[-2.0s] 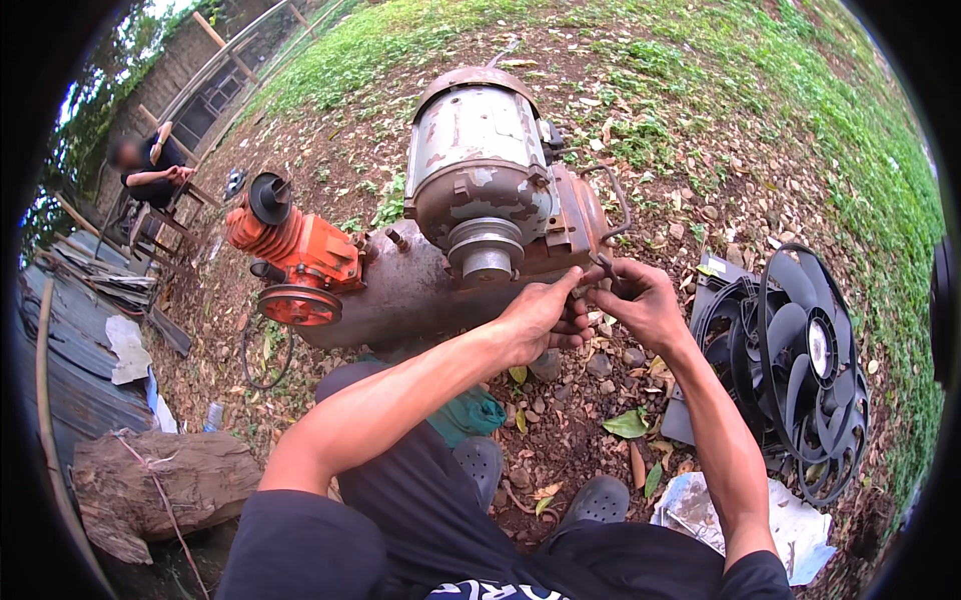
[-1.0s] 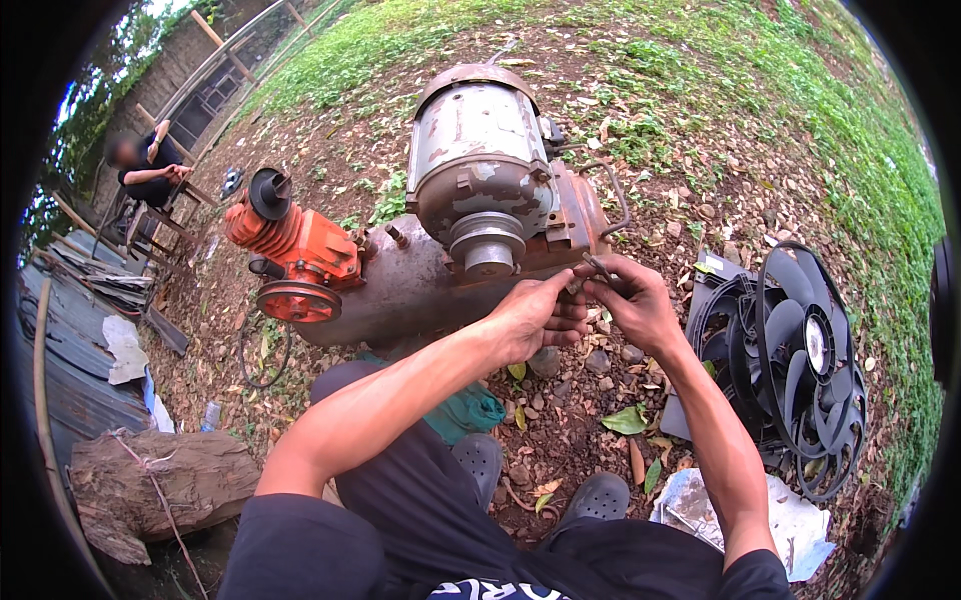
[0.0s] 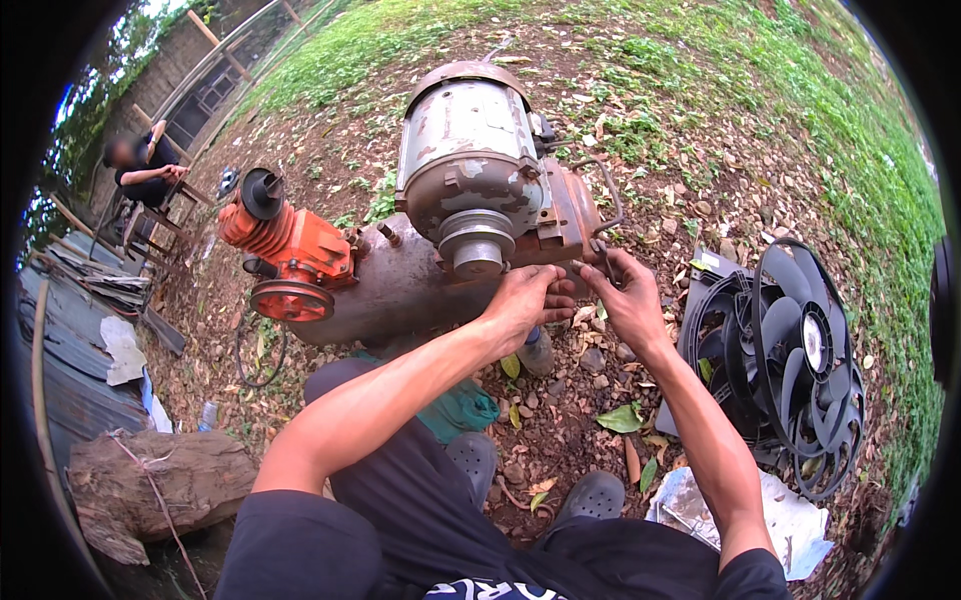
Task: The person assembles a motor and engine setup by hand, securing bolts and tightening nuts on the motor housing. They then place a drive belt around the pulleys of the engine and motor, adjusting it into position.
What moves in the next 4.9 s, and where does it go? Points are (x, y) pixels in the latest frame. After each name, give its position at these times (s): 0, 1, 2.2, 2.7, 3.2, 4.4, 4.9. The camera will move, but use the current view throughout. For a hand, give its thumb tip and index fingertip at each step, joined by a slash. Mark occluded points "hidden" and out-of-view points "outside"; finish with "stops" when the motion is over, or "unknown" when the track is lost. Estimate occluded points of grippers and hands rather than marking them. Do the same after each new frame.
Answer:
long dark bolt: (607, 259) (583, 251) (584, 249) (577, 251) (584, 271) (574, 282) (627, 185)
rusty mounting bolt: (574, 268) (550, 257) hidden hidden hidden hidden hidden
left hand: (549, 259)/(563, 276) (548, 246)/(549, 258) (537, 240)/(543, 243) (537, 245)/(551, 250) (545, 243)/(555, 248) (541, 271)/(527, 256) (554, 249)/(535, 240)
right hand: (583, 271)/(585, 262) (555, 254)/(553, 257) (550, 242)/(554, 252) (547, 246)/(544, 247) (562, 254)/(560, 250) (545, 285)/(547, 287) (592, 186)/(590, 186)

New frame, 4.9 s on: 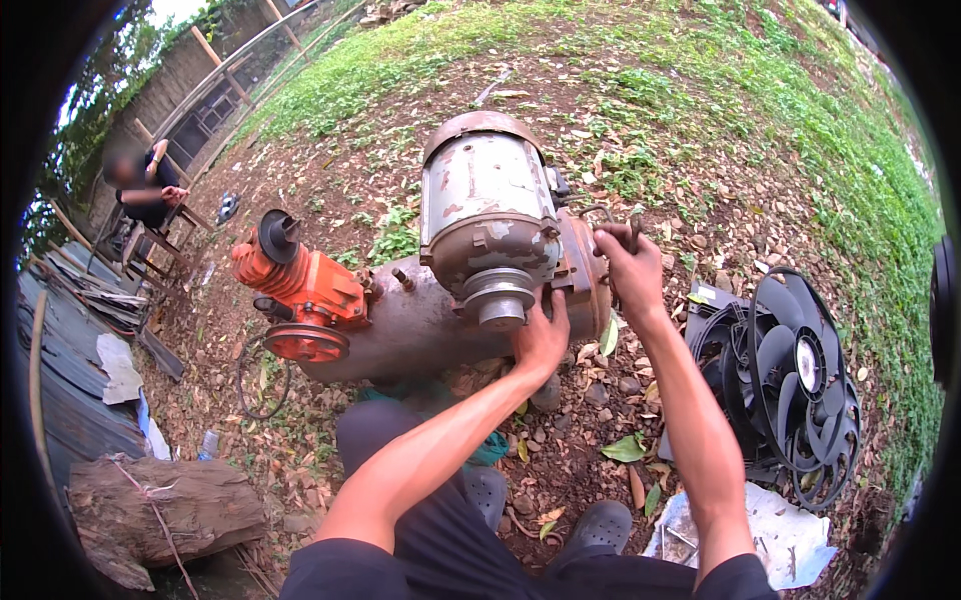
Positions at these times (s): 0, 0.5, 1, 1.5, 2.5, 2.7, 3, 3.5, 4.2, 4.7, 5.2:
long dark bolt: (634, 232) (632, 250) (629, 252) (618, 257) (596, 254) (596, 256) (608, 250) (600, 263) (588, 241) (579, 252) (570, 256)
left hand: (563, 293)/(544, 283) (556, 289)/(532, 281) (553, 287)/(533, 281) (552, 285)/(544, 280) (552, 275)/(553, 275) (554, 276)/(553, 276) (553, 277)/(554, 276) (556, 278)/(561, 277) (556, 277)/(560, 273) stops
right hand: (601, 235)/(598, 233) (604, 245)/(600, 244) (597, 250)/(594, 254) (589, 253)/(585, 255) (572, 262)/(571, 247) (570, 263)/(569, 251) (579, 258)/(574, 245) (603, 249)/(582, 251) (563, 253)/(565, 260) (560, 267)/(558, 253) (558, 267)/(564, 253)

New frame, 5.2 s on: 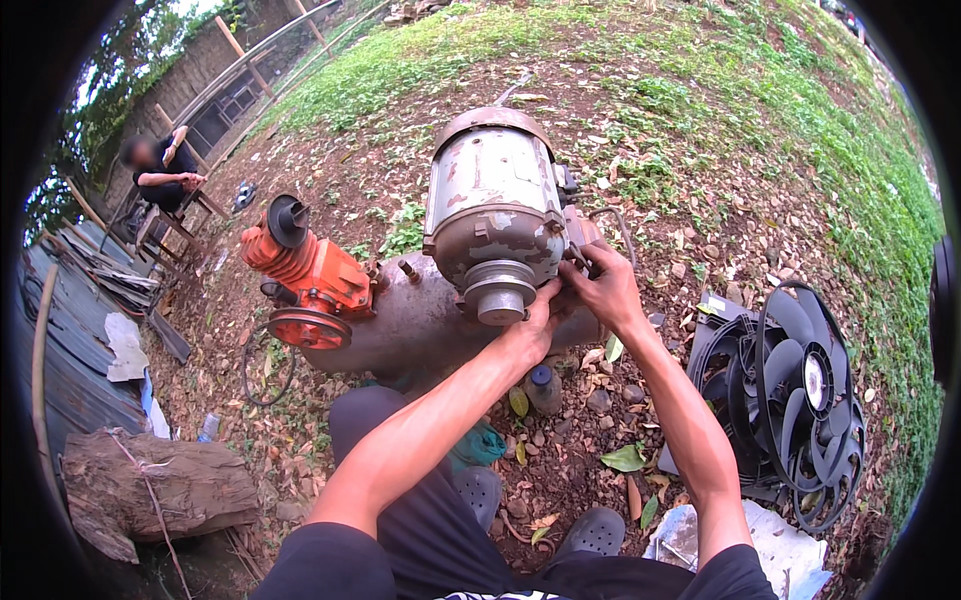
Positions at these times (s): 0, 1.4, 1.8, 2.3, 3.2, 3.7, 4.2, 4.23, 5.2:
long dark bolt: (578, 256) (574, 253) (575, 256) (585, 238) (592, 242) (593, 232) (598, 251) (599, 249) (577, 256)
left hand: (561, 275)/(573, 271) (559, 272)/(572, 271) (565, 275)/(578, 270) (549, 272)/(559, 268) (556, 276)/(568, 273) (553, 277)/(566, 270) (557, 299)/(544, 282) (561, 304)/(548, 284) (565, 283)/(555, 284)
right hand: (565, 267)/(573, 253) (567, 262)/(573, 247) (568, 267)/(573, 251) (579, 252)/(574, 236) (564, 257)/(568, 253) (562, 250)/(565, 247) (579, 253)/(578, 252) (579, 252)/(579, 251) (561, 260)/(564, 254)

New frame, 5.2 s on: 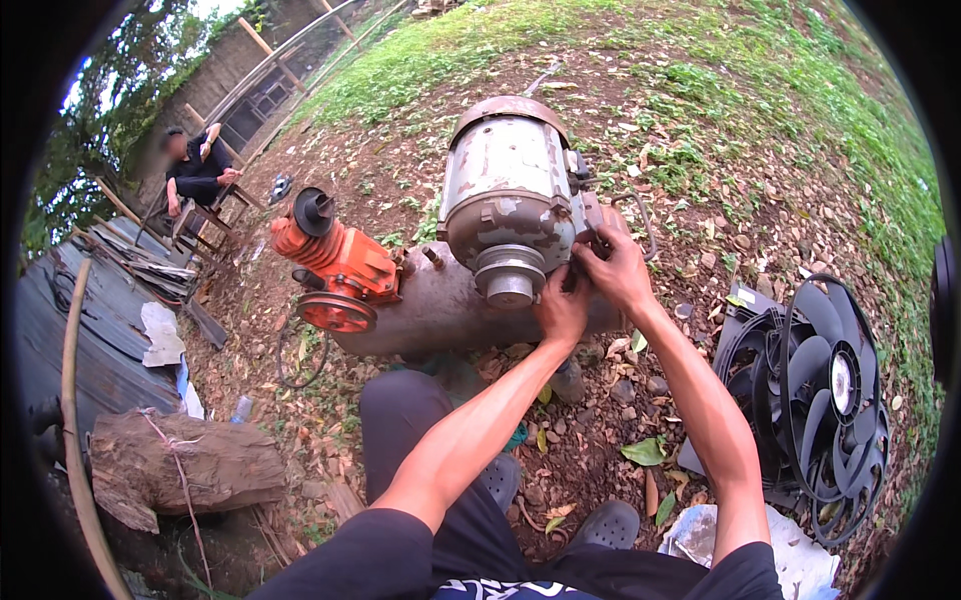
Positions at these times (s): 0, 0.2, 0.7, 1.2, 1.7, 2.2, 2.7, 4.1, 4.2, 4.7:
long dark bolt: (596, 243) (592, 237) (617, 223) (619, 232) (596, 236) (591, 235) (614, 236) (596, 241) (599, 247) (619, 248)
left hand: (584, 270)/(575, 271) (584, 270)/(577, 270) (585, 267)/(577, 268) (585, 267)/(581, 261) (577, 271)/(587, 264) stops
right hand: (579, 246)/(583, 240) (576, 242)/(583, 235) (590, 240)/(591, 237) (598, 243)/(597, 239) (583, 246)/(592, 236) (589, 242)/(587, 234) (602, 243)/(607, 228) (576, 257)/(590, 232) (576, 265)/(587, 240) (586, 261)/(591, 239)

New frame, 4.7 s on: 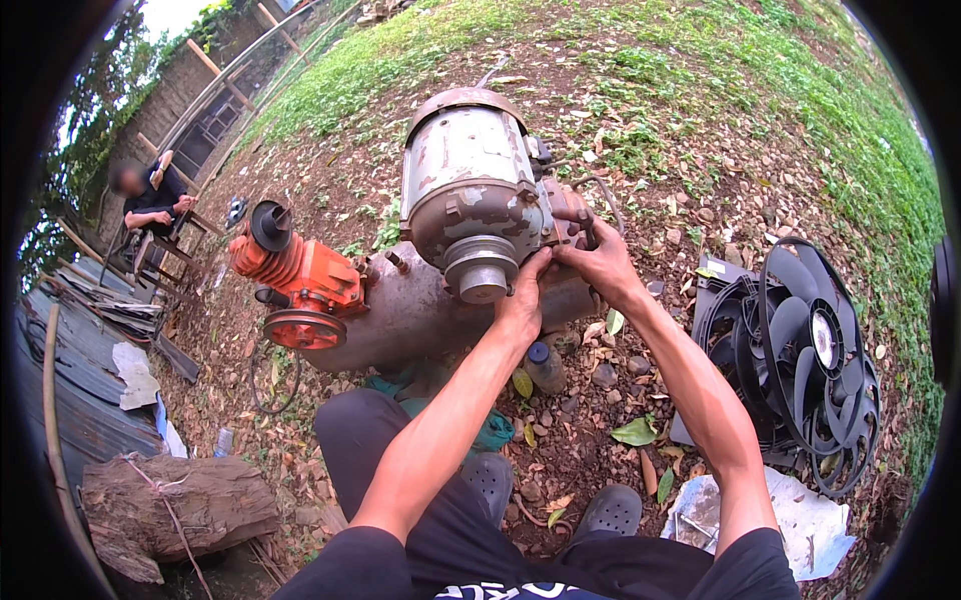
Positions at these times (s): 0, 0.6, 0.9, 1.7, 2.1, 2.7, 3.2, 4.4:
long dark bolt: (589, 232) (590, 230) (588, 229) (601, 233) (722, 430) hidden hidden hidden
flat dark metal washer: hidden hidden hidden hidden hidden (649, 302) (562, 229) (555, 236)
left hand: (552, 251)/(557, 246) (551, 252)/(551, 244) (551, 251)/(554, 244) (551, 241)/(556, 238) (540, 236)/(537, 234) (548, 242)/(544, 239) stops
right hand: (557, 249)/(559, 226) (572, 243)/(562, 230) (568, 244)/(559, 224) (594, 247)/(589, 250) (715, 444)/(717, 447) (658, 316)/(657, 306) (580, 229)/(578, 221) (567, 242)/(574, 241)

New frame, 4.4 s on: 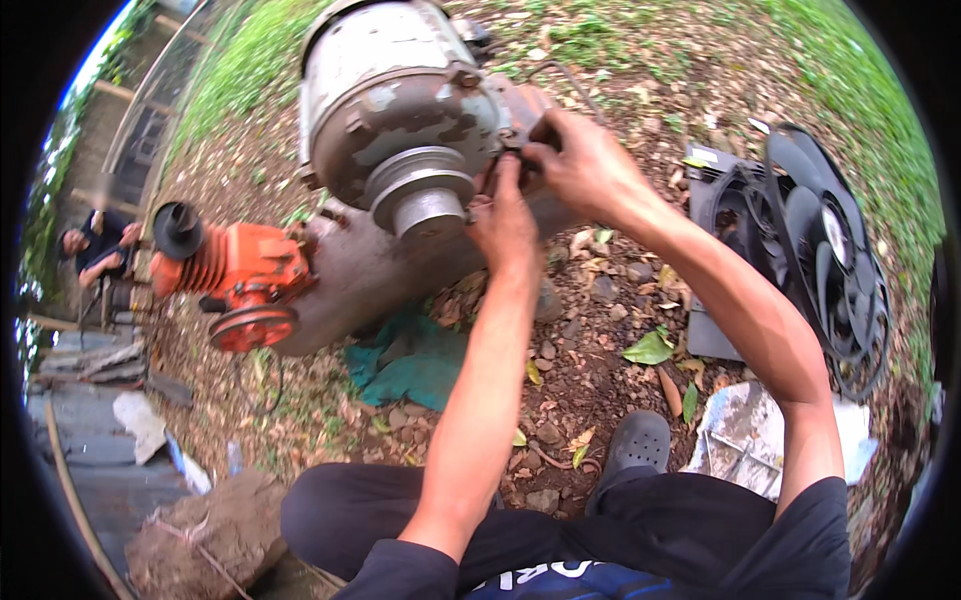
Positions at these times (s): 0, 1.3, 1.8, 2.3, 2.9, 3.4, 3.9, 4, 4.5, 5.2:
silver open-end wrench: (740, 459) (749, 427) (612, 192) (551, 111) (529, 116) (523, 111) (533, 121) (539, 124) (537, 144) (526, 108)
left hand: (509, 158)/(505, 150) (492, 160)/(505, 151) (508, 153)/(510, 146) (510, 158)/(514, 152) (509, 166)/(519, 162) stops
right hand: (529, 146)/(538, 144) (757, 435)/(757, 442) (642, 195)/(635, 164) (565, 109)/(547, 94) (548, 109)/(520, 105) (519, 120)/(498, 115) (538, 133)/(521, 125) (548, 132)/(527, 126) (563, 161)/(545, 143) (555, 122)/(537, 115)

